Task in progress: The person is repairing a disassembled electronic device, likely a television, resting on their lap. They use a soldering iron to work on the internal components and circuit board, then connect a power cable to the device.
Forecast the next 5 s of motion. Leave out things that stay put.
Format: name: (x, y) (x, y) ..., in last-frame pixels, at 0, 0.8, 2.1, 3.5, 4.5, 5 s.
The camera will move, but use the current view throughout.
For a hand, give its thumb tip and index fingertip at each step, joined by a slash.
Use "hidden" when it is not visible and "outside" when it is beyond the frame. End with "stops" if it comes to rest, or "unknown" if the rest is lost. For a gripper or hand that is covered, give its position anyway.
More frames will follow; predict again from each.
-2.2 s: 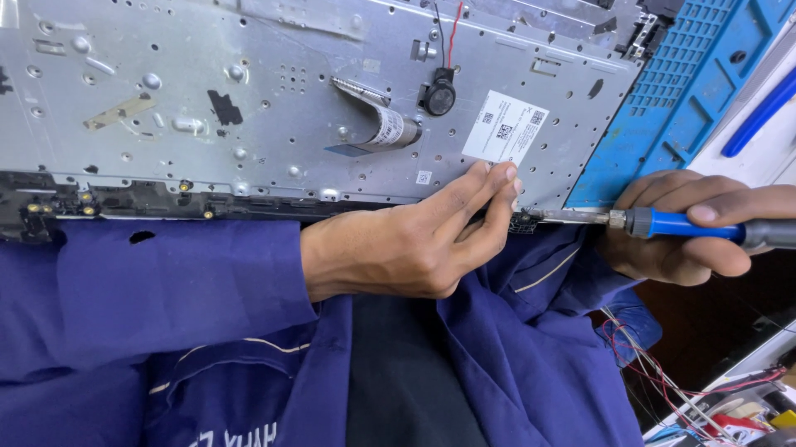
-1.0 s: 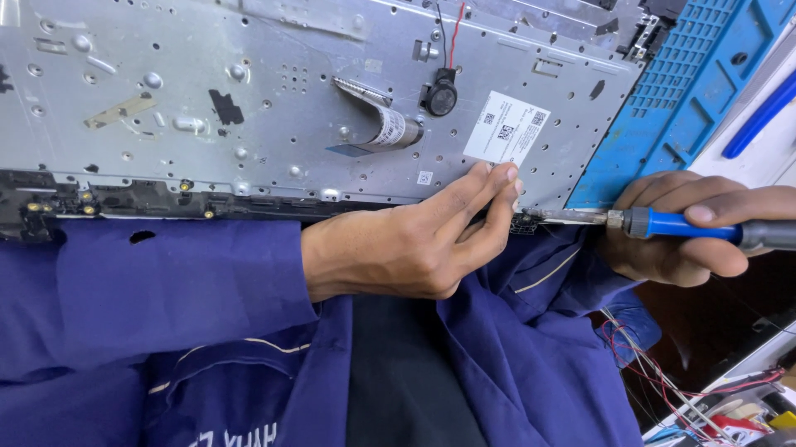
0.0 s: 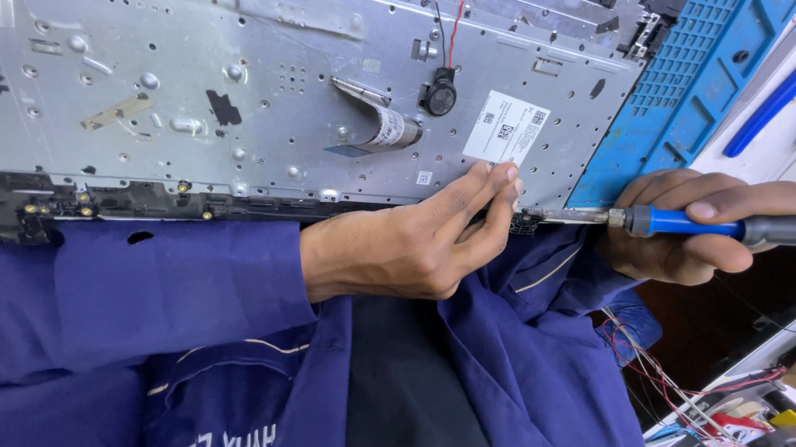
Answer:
right hand: (731, 260)/(699, 212) (733, 261)/(701, 214) (708, 247)/(687, 231) (699, 254)/(681, 235) (705, 253)/(702, 217) (709, 253)/(700, 218)

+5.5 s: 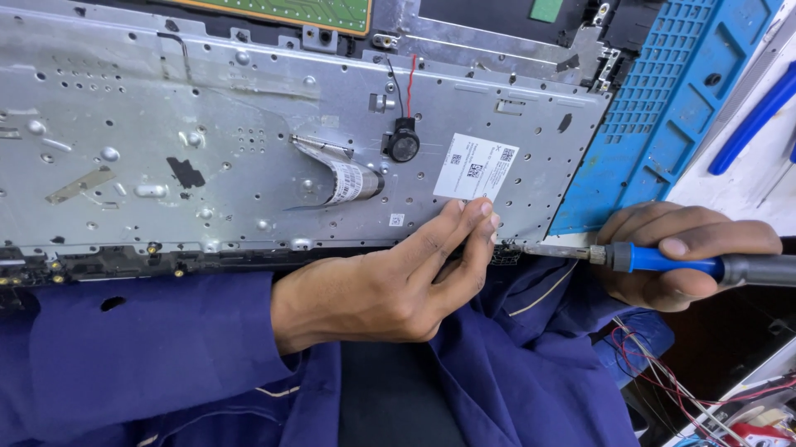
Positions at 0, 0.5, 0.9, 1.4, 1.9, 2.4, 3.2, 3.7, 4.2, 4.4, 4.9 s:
blue soldering iron: (655, 260) (656, 260) (654, 258) (653, 259) (662, 258) (673, 264) (654, 260) (653, 260) (682, 262) (669, 258) (717, 261)
left hand: (459, 255)/(496, 222) (461, 250)/(496, 221) (458, 248)/(497, 221) (460, 249)/(496, 222) (460, 245)/(495, 221) (460, 254)/(496, 223) (458, 248)/(494, 221) (457, 249)/(494, 220) (460, 247)/(497, 221) (458, 249)/(493, 222) (462, 250)/(507, 235)
right hand: (694, 287)/(681, 250) (694, 292)/(680, 252) (693, 289)/(680, 251) (692, 291)/(680, 249) (711, 287)/(687, 246) (700, 278)/(686, 257) (667, 271)/(658, 255) (661, 267)/(658, 256) (703, 271)/(695, 258) (687, 266)/(684, 249) (755, 259)/(732, 250)

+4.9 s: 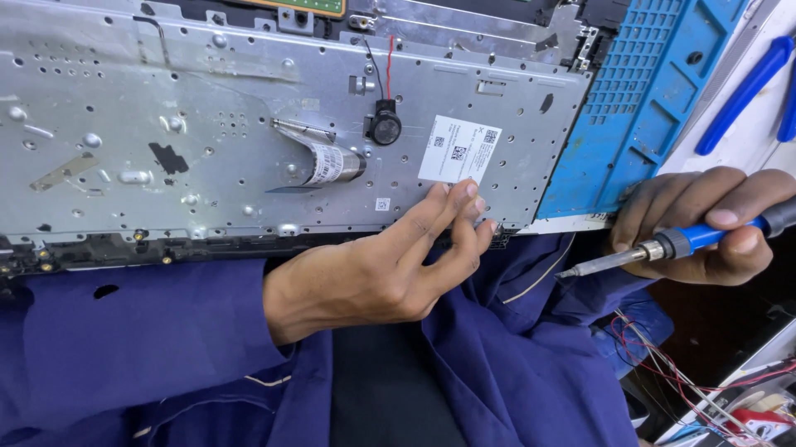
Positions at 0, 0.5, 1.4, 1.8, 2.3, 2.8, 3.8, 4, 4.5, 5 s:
blue soldering iron: (703, 236) (704, 236) (693, 226) (702, 227) (701, 227) (676, 224) (673, 216) (680, 217) (687, 218) (680, 216)
left hand: (447, 234)/(493, 217) (457, 232)/(496, 217) (457, 231)/(483, 206) (488, 248)/(511, 215) (509, 244)/(524, 214) (496, 246)/(521, 211) (491, 219)/(516, 193) (491, 238)/(521, 197) (496, 220)/(520, 192) (496, 229)/(523, 198)
right hand: (739, 232)/(717, 224) (732, 231)/(718, 223) (727, 223)/(712, 213) (738, 218)/(724, 210) (737, 217)/(724, 211) (699, 220)/(697, 208) (693, 210)/(692, 202) (701, 212)/(704, 208) (715, 213)/(711, 207) (710, 211)/(703, 200)

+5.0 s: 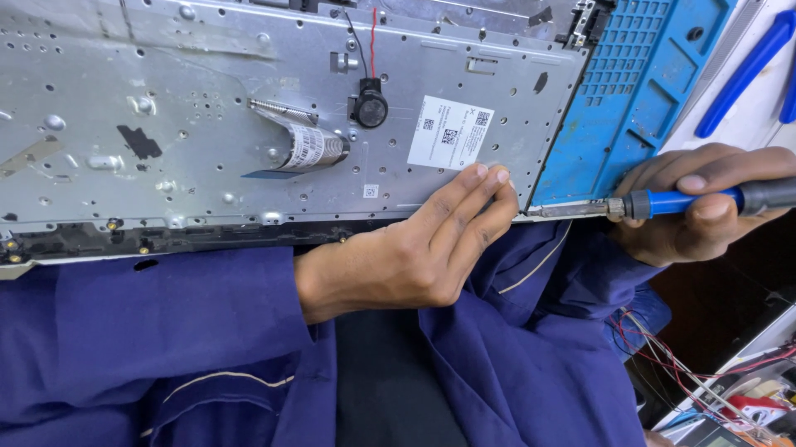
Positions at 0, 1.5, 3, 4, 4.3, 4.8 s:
right hand: (703, 197)/(696, 186) (718, 212)/(695, 187) (724, 217)/(696, 188) stops

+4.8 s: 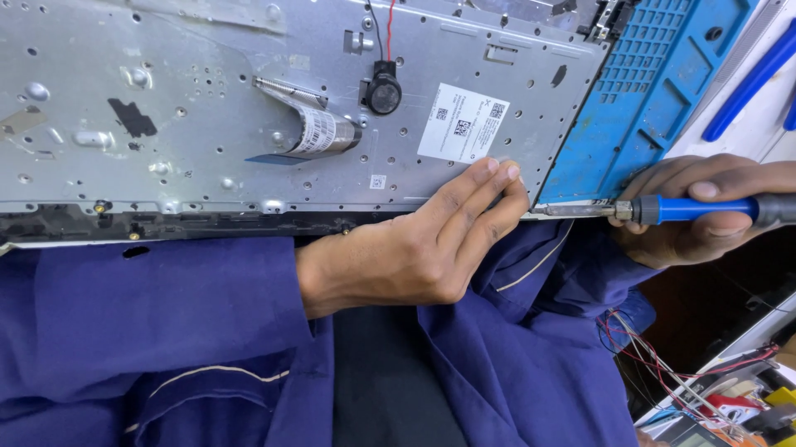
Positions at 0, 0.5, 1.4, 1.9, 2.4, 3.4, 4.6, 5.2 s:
blue soldering iron: (683, 210) (686, 212) (686, 216) (684, 214) (686, 214) (719, 218) (679, 218) (680, 216)
right hand: (734, 225)/(706, 195) (735, 230)/(709, 198) (731, 237)/(716, 198) (722, 233)/(716, 198) (727, 236)/(715, 196) (782, 250)/(736, 207) (705, 232)/(699, 209) (714, 231)/(706, 208)

